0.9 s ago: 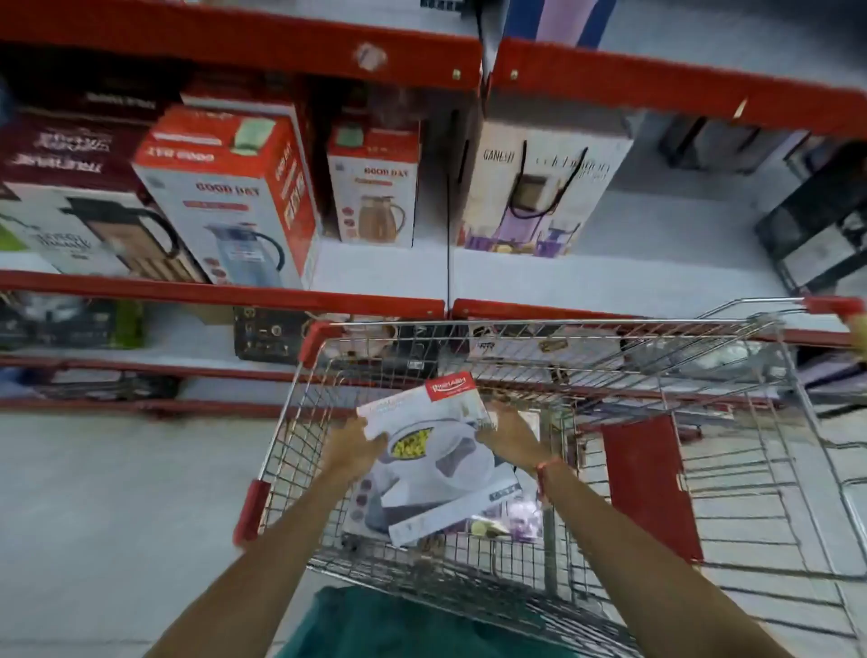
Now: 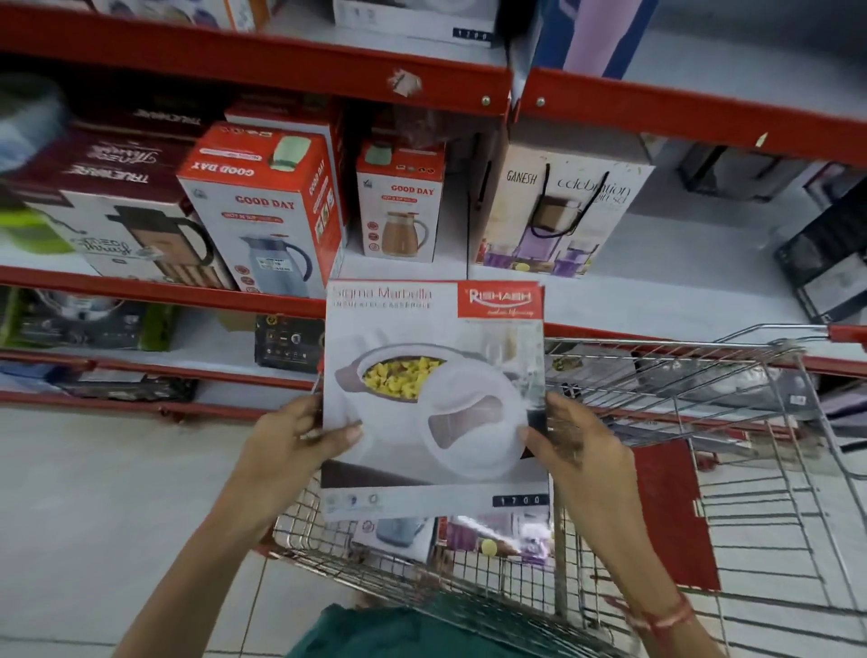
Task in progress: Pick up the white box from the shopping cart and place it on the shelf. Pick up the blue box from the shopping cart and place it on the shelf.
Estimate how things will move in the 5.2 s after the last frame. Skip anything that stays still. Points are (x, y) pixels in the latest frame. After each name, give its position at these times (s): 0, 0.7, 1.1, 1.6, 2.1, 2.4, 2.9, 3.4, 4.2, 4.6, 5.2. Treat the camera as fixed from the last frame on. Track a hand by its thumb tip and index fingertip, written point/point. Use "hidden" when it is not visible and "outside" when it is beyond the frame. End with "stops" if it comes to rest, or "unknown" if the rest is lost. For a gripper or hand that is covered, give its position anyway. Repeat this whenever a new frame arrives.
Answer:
white Rishabh casserole box: (435, 397) (424, 176) outside outside outside outside stops
Good Day box with blue jug picture: (397, 535) (397, 535) (397, 535) (397, 535) (397, 535) (397, 535) (401, 490) (390, 476) (410, 390) (412, 273) (400, 237)
left hand: (362, 433)/(353, 404) (318, 225)/(303, 173) outside outside outside (358, 173)/(365, 157) (379, 478)/(371, 463) (370, 477)/(363, 469) (378, 409)/(371, 373) (375, 326)/(361, 291) (372, 278)/(351, 248)
right hand: (521, 429)/(535, 392) (516, 230)/(557, 189) outside outside outside (461, 184)/(458, 172) (418, 507)/(416, 513) (402, 486)/(418, 473) (461, 422)/(468, 391) (443, 314)/(465, 285) (425, 280)/(444, 262)

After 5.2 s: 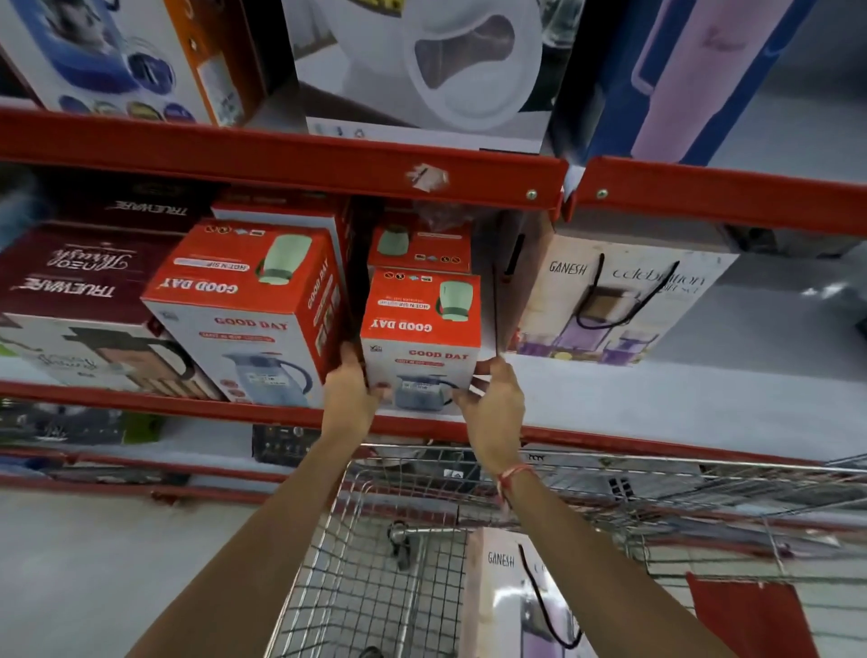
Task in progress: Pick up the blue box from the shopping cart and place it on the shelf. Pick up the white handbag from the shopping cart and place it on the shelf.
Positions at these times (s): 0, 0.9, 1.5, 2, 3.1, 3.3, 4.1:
white Ganesh gift bag with black handle: (522, 601) (543, 630) (543, 651) outside (653, 337) (644, 339) (640, 345)
left hand: (385, 389)/(360, 353) (492, 633)/(465, 606) outside/(468, 627) outside/(470, 631) (546, 395)/(536, 390) (543, 401)/(531, 387) (402, 418)/(354, 346)
right hand: (451, 391)/(474, 368) outside/(612, 649) outside outside (663, 403)/(703, 401) (659, 406)/(697, 400) (425, 428)/(485, 337)

